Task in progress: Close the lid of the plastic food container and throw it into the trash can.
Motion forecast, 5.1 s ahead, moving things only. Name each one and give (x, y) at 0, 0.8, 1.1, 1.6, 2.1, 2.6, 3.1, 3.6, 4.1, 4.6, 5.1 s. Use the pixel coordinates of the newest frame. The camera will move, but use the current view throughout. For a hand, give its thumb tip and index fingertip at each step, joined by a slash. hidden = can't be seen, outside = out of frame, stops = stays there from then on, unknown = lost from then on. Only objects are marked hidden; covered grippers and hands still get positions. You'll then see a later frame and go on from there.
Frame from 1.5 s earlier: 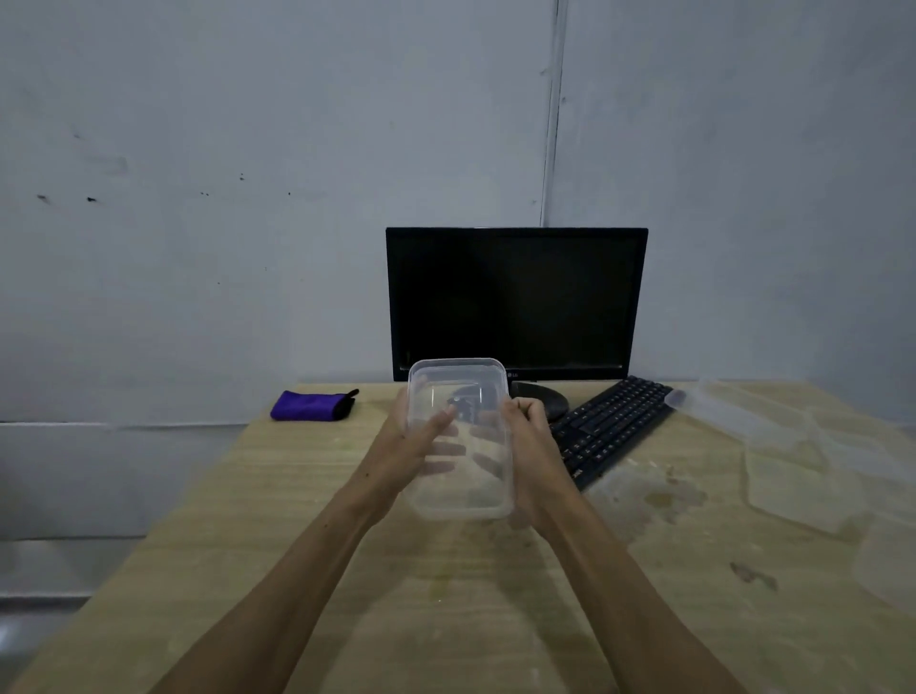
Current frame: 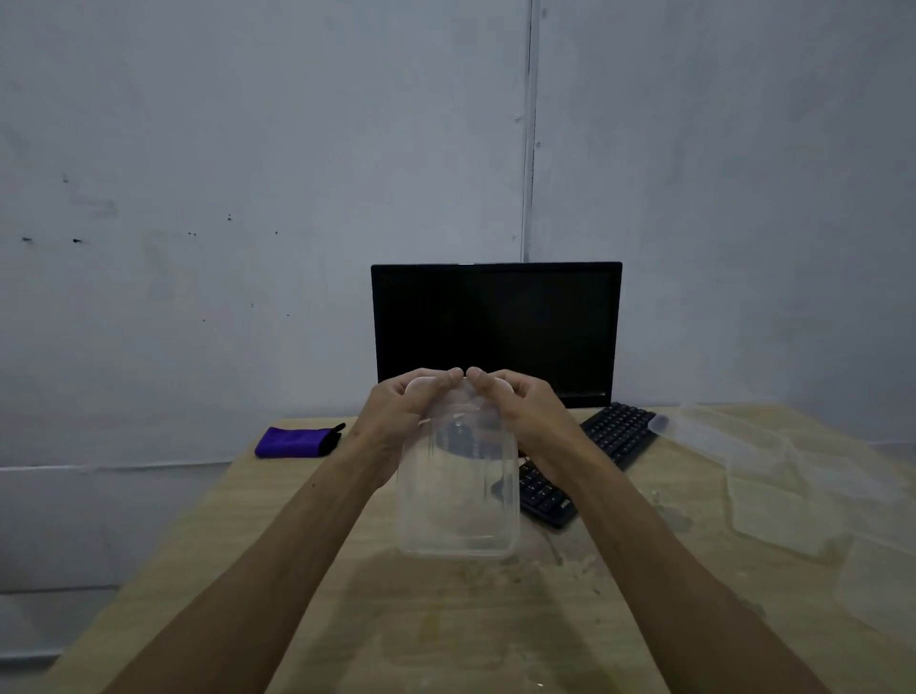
clear plastic food container: (458, 467) (441, 461) (446, 446) (438, 433) (431, 420) (432, 419) (420, 451) (419, 416) (429, 404) (425, 406) (427, 362)
clear plastic lid: (458, 464) (441, 458) (446, 443) (438, 430) (431, 416) (432, 409) (420, 448) (419, 413) (429, 401) (425, 403) (427, 359)
left hand: (456, 373)/(465, 382) (466, 367)/(475, 377) (456, 345)/(461, 361) (432, 344)/(435, 359) (404, 340)/(402, 356) (391, 371)/(402, 389) (420, 382)/(416, 403) (397, 354)/(397, 378) (387, 352)/(388, 382) (368, 376)/(370, 414) (400, 346)/(412, 371)
right hand: (474, 370)/(464, 387) (505, 410)/(482, 376) (503, 400)/(496, 356) (481, 437)/(467, 422) (481, 444)/(466, 442) (501, 389)/(491, 392) (485, 422)/(473, 399) (486, 413)/(474, 400) (476, 392)/(503, 360) (414, 460)/(433, 427) (452, 407)/(447, 385)

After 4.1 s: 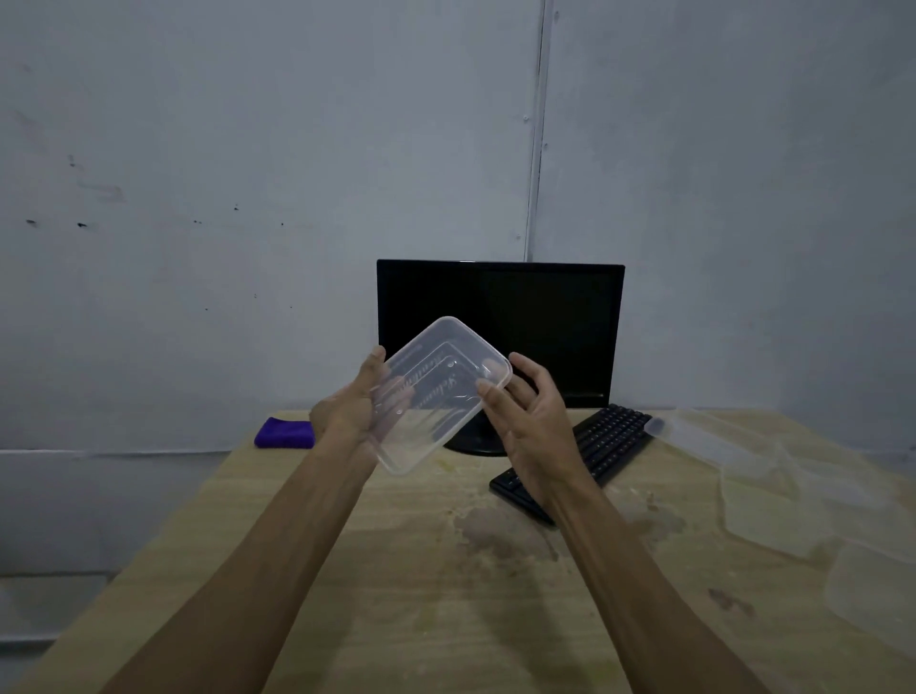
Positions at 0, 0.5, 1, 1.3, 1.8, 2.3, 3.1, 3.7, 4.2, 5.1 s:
clear plastic food container: (435, 396) (431, 399) (435, 355) (437, 371) (308, 433) (20, 547) outside outside outside hidden
clear plastic lid: (435, 393) (431, 396) (435, 352) (437, 368) (308, 430) (21, 542) outside outside outside hidden
left hand: (394, 345)/(393, 375) (373, 368)/(375, 406) (407, 339)/(418, 364) (427, 369)/(430, 391) (308, 399)/(316, 409) outside outside outside outside (217, 442)/(225, 432)
right hand: (480, 387)/(507, 357) (418, 451)/(437, 420) (456, 400)/(452, 379) (459, 413)/(452, 400) (359, 440)/(348, 451) (107, 479)/(155, 469) outside outside outside (216, 484)/(239, 443)

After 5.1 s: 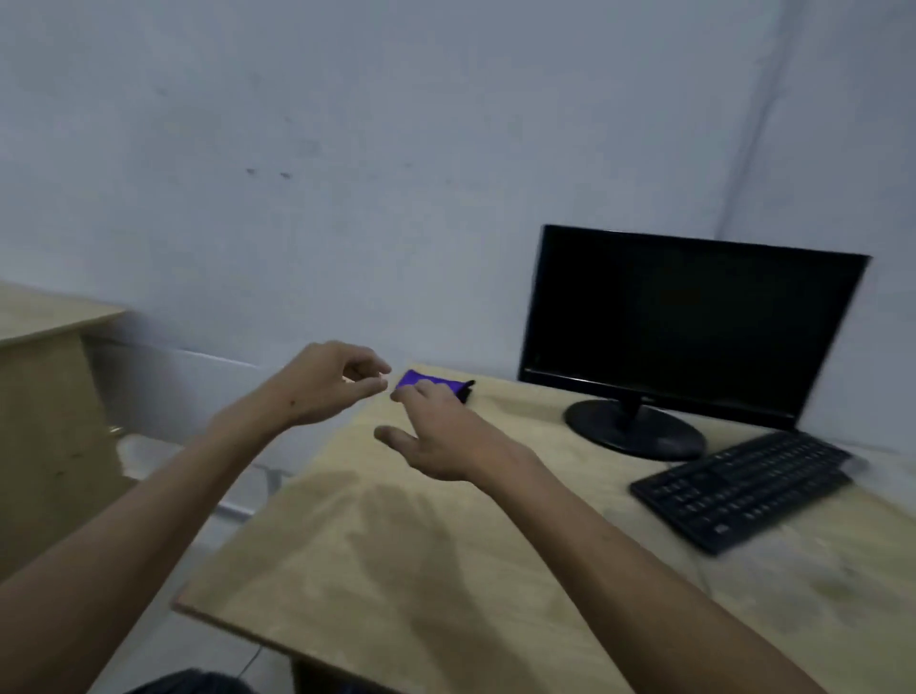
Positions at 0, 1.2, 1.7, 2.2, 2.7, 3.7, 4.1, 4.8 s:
clear plastic food container: outside outside outside outside outside outside outside (857, 483)
clear plastic lid: outside outside outside outside outside outside outside (852, 480)
left hand: (379, 387)/(386, 378) outside outside outside outside outside outside (899, 382)/(880, 400)
right hand: (378, 426)/(396, 391) outside outside outside outside outside outside outside/(866, 421)

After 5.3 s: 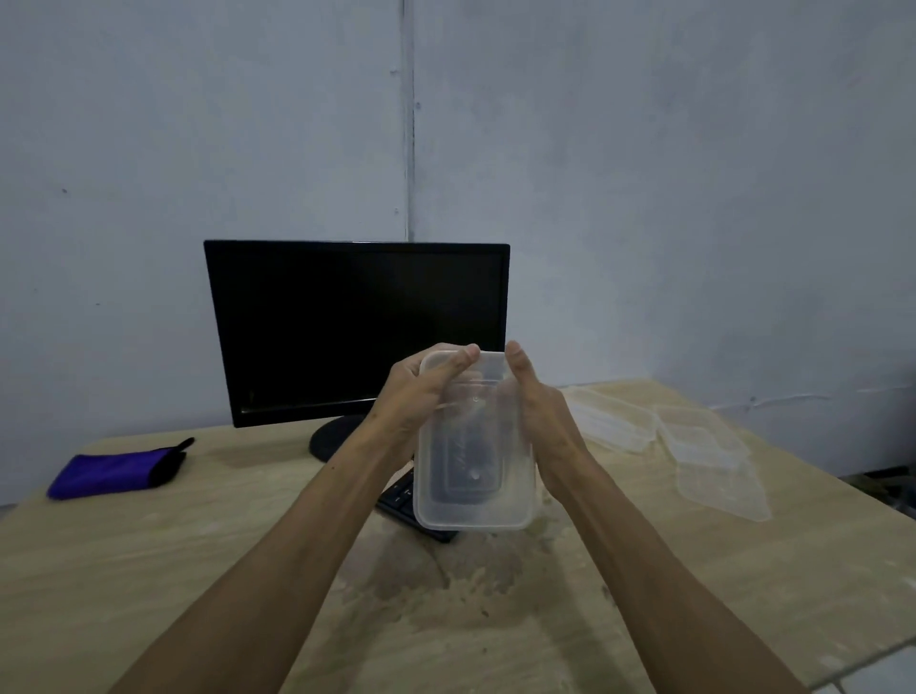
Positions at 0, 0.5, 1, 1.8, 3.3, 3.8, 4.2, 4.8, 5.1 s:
clear plastic food container: (475, 442) (426, 427) (347, 399) (257, 395) outside outside outside outside outside
clear plastic lid: (475, 439) (426, 423) (347, 395) (258, 384) outside outside outside outside outside
left hand: (475, 348)/(481, 358) (432, 400)/(419, 407) (360, 412)/(338, 419) (275, 439)/(283, 426) outside outside outside outside outside
right hand: (510, 340)/(472, 386) (453, 350)/(431, 400) (402, 361)/(378, 416) (297, 417)/(292, 446) outside outside outside outside outside

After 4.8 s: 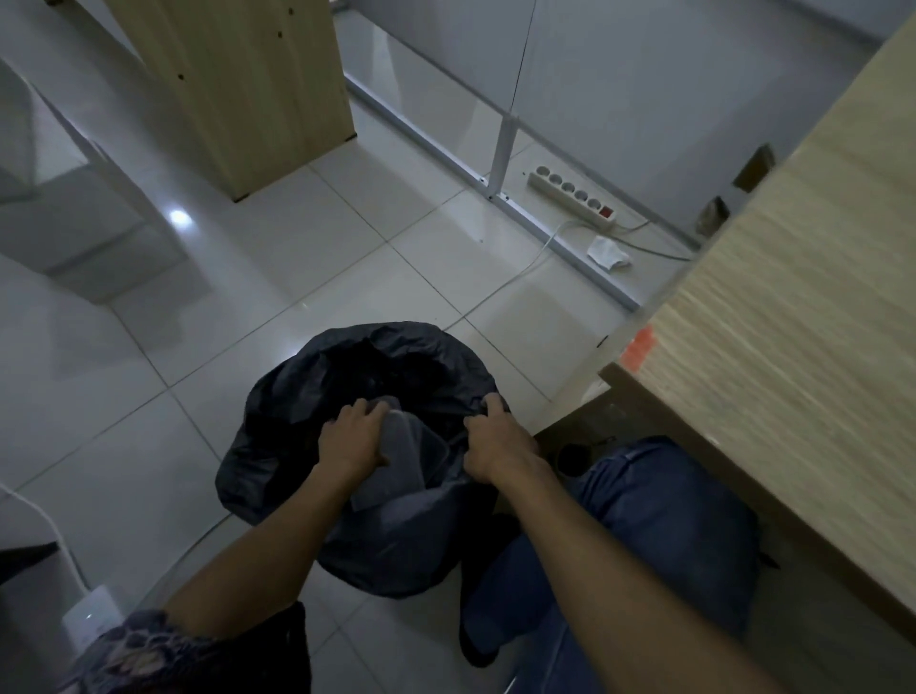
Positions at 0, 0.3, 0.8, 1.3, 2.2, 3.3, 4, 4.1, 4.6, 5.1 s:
clear plastic food container: (386, 458) (383, 460) (400, 489) (400, 489) hidden hidden hidden hidden hidden hidden
clear plastic lid: (386, 454) (383, 455) (399, 480) (399, 480) hidden hidden hidden hidden hidden hidden
left hand: (391, 458)/(385, 407) (395, 448)/(398, 403) (347, 319)/(345, 294) outside unknown
right hand: (470, 454)/(470, 427) (454, 438)/(455, 407) (364, 318)/(388, 270) unknown

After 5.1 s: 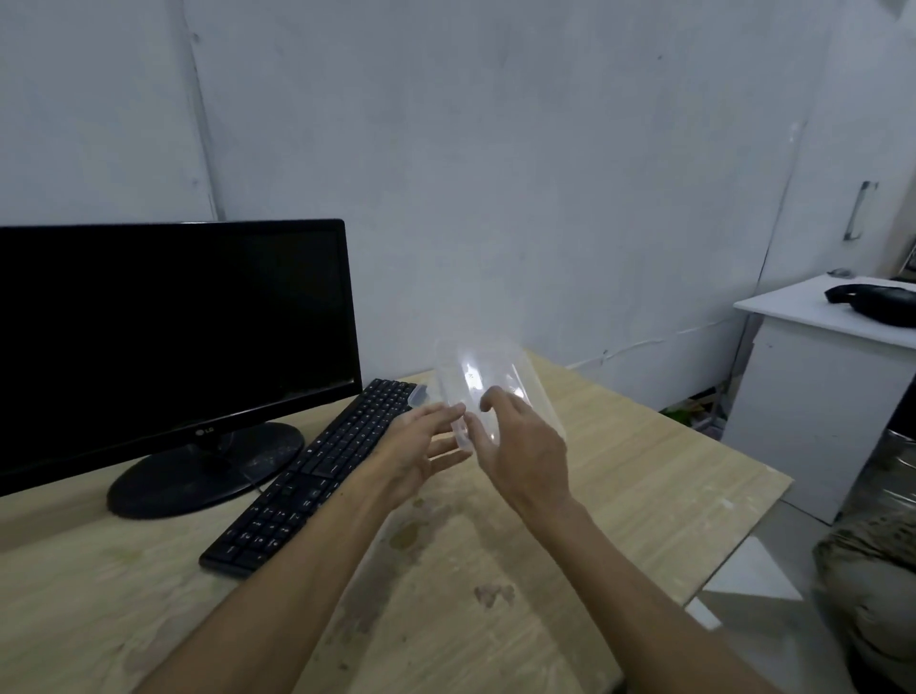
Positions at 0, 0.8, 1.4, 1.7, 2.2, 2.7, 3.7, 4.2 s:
clear plastic food container: (490, 393) (491, 414) (490, 432) (474, 441) (463, 448) (451, 452) (367, 420) (252, 435)
clear plastic lid: (508, 396) (495, 412) (492, 429) (477, 437) (467, 443) (456, 448) (376, 416) (274, 418)
left hand: (469, 409)/(470, 410) (461, 430)/(472, 429) (447, 399)/(473, 426) (433, 374)/(458, 405) (415, 357)/(450, 404) (439, 358)/(448, 371) (328, 344)/(371, 407) (268, 478)/(271, 463)
right hand: (472, 413)/(486, 412) (529, 386)/(537, 365) (533, 384)/(534, 393) (517, 373)/(512, 394) (518, 365)/(489, 419) (494, 354)/(475, 402) (422, 349)/(391, 417) (316, 353)/(300, 420)

